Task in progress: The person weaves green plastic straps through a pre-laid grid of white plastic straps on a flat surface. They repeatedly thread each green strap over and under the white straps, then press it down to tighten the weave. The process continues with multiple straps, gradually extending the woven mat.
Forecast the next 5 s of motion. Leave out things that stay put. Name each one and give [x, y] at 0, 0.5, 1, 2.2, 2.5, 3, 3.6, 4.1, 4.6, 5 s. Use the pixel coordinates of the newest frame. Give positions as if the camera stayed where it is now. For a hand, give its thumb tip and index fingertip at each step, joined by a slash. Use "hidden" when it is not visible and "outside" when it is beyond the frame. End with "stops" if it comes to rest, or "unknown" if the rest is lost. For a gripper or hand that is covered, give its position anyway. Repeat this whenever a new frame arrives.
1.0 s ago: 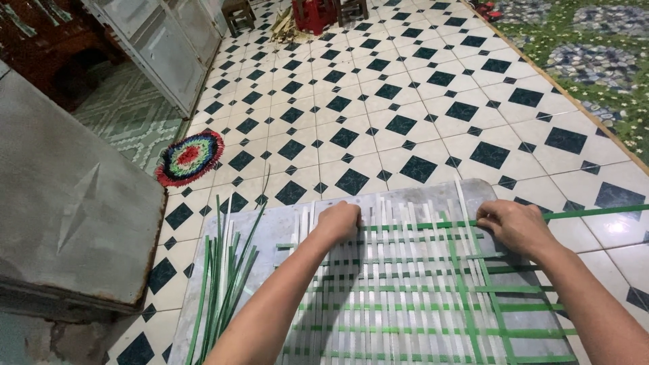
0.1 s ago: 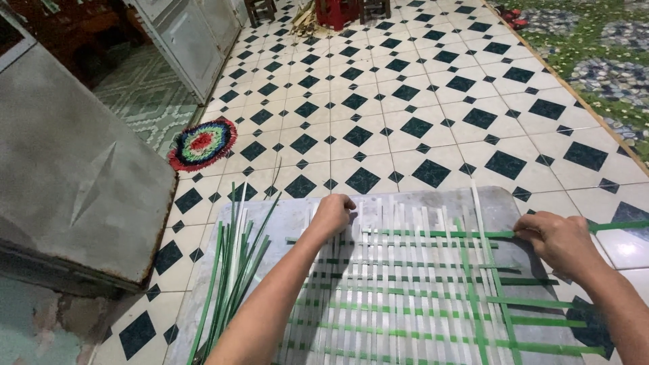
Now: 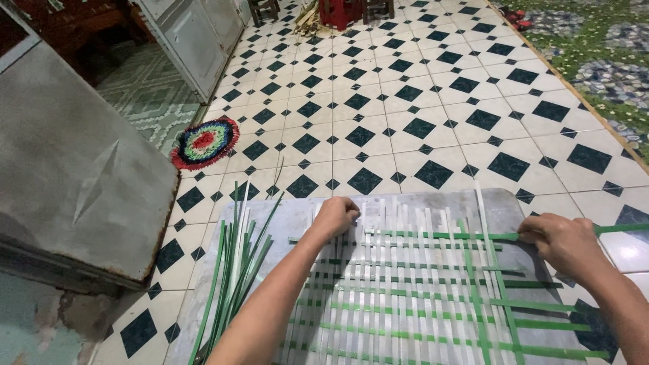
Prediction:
long green plastic strap: [504, 236] [503, 234] [503, 235] [497, 234] [498, 234] [498, 234] [496, 235] [490, 233] [483, 233] [482, 234]
left hand: [359, 213]/[360, 215] [361, 221]/[359, 210] [362, 220]/[360, 216] [358, 230]/[356, 226] [351, 231]/[364, 227] [347, 230]/[365, 228] [347, 233]/[357, 232] [345, 231]/[355, 232] [350, 223]/[347, 208] [345, 234]/[346, 230]
right hand: [525, 234]/[520, 234] [526, 231]/[521, 234] [521, 231]/[518, 233] [513, 235]/[510, 232] [514, 234]/[510, 232] [514, 234]/[510, 233] [514, 233]/[508, 234] [505, 230]/[502, 231] [500, 233]/[496, 229] [500, 230]/[495, 233]

